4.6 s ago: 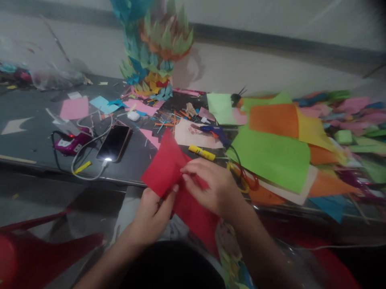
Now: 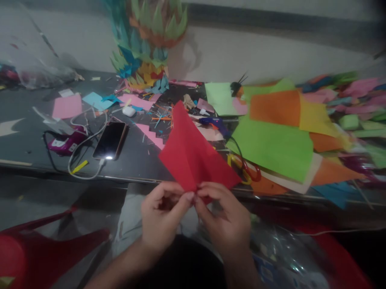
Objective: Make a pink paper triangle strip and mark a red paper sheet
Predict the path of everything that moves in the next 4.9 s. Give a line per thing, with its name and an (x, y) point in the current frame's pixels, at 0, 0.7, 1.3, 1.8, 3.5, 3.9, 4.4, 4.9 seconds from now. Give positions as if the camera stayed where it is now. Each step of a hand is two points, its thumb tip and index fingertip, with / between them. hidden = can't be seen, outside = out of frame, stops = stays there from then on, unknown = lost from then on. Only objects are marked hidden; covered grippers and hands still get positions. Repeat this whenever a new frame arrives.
red paper sheet: (193, 162) (189, 165) (197, 166) (192, 163) (183, 183) (173, 187) (148, 179) (146, 202)
left hand: (190, 193)/(184, 195) (187, 190)/(181, 191) (189, 189)/(183, 184) (186, 186)/(177, 176) (154, 180)/(153, 170) (139, 174)/(137, 167) (111, 173)/(108, 170) (95, 184)/(99, 176)
right hand: (199, 196)/(198, 196) (200, 193)/(196, 188) (200, 189)/(193, 191) (196, 182)/(190, 182) (365, 213)/(329, 227) (346, 196)/(338, 202) (187, 175)/(185, 162) (205, 152)/(202, 148)

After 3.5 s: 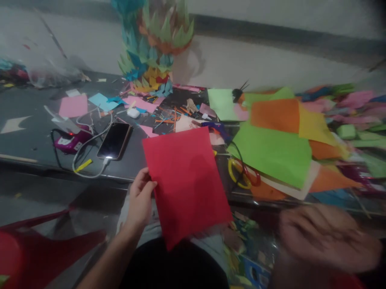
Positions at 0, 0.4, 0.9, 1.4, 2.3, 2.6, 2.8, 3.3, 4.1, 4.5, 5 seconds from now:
red paper sheet: (186, 185) (174, 189) (151, 180) (148, 203) (167, 157) (175, 157) (175, 159) (173, 163) stops
yellow glue stick: (215, 153) (215, 153) (215, 153) (203, 148) (210, 135) stops
left hand: (157, 181)/(156, 171) (142, 174)/(140, 168) (116, 172)/(112, 170) (101, 182)/(104, 175) (142, 129)/(136, 128) (152, 131)/(150, 128) (150, 140)/(156, 141) (163, 163)/(169, 155) (172, 179)/(175, 157) unknown
right hand: (360, 219)/(327, 231) (343, 202)/(335, 208) (189, 177)/(188, 165) (207, 156)/(204, 151) (210, 137)/(208, 135) (210, 138)/(206, 137) (207, 149)/(197, 148) (201, 169)/(188, 169) stops

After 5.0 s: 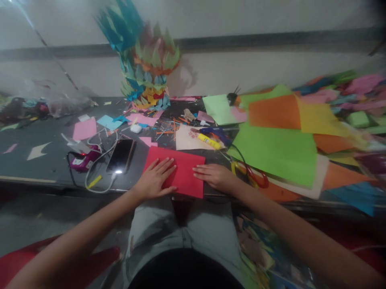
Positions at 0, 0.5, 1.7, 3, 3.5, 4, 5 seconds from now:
red paper sheet: (176, 173) (176, 174) (175, 173) (176, 176) (182, 175) (203, 165) (203, 187)
left hand: (175, 188)/(177, 167) (177, 168)/(180, 162) (167, 162)/(162, 148) (168, 162)/(157, 146) (157, 152)/(155, 143) (188, 163)/(188, 161) (184, 169)/(188, 167)
right hand: (206, 176)/(193, 176) (189, 165)/(184, 156) (186, 164)/(182, 152) (201, 164)/(203, 157) (202, 162)/(204, 163) (229, 181)/(234, 185) (212, 172)/(210, 168)

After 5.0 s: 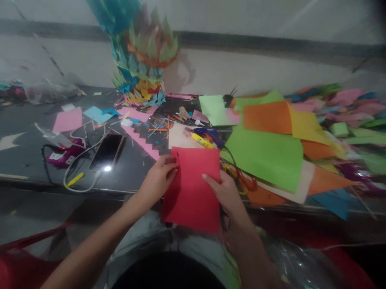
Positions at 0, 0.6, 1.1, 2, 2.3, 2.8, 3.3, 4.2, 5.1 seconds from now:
left hand: (175, 169)/(179, 167) (174, 166)/(174, 166) (171, 164)/(173, 165) (136, 185)/(138, 187) (107, 173)/(107, 173) (121, 148)/(103, 137) (121, 150)/(100, 134) unknown
right hand: (204, 174)/(202, 170) (204, 170)/(208, 154) (181, 164)/(179, 166) (180, 165)/(177, 159) stops

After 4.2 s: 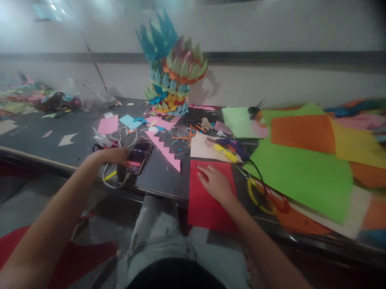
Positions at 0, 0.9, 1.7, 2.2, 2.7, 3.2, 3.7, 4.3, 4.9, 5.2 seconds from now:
red paper sheet: (212, 197) (212, 197) (212, 197) (212, 197) (212, 197) (212, 197) (212, 197) (215, 201) (214, 201) (212, 187)
right hand: (201, 173)/(198, 167) (201, 173)/(198, 167) (201, 173)/(198, 167) (201, 173)/(198, 167) (202, 173)/(199, 167) (202, 173)/(198, 167) (205, 171)/(200, 166) (218, 190)/(218, 180) (223, 185)/(232, 166) (232, 179)/(235, 168)

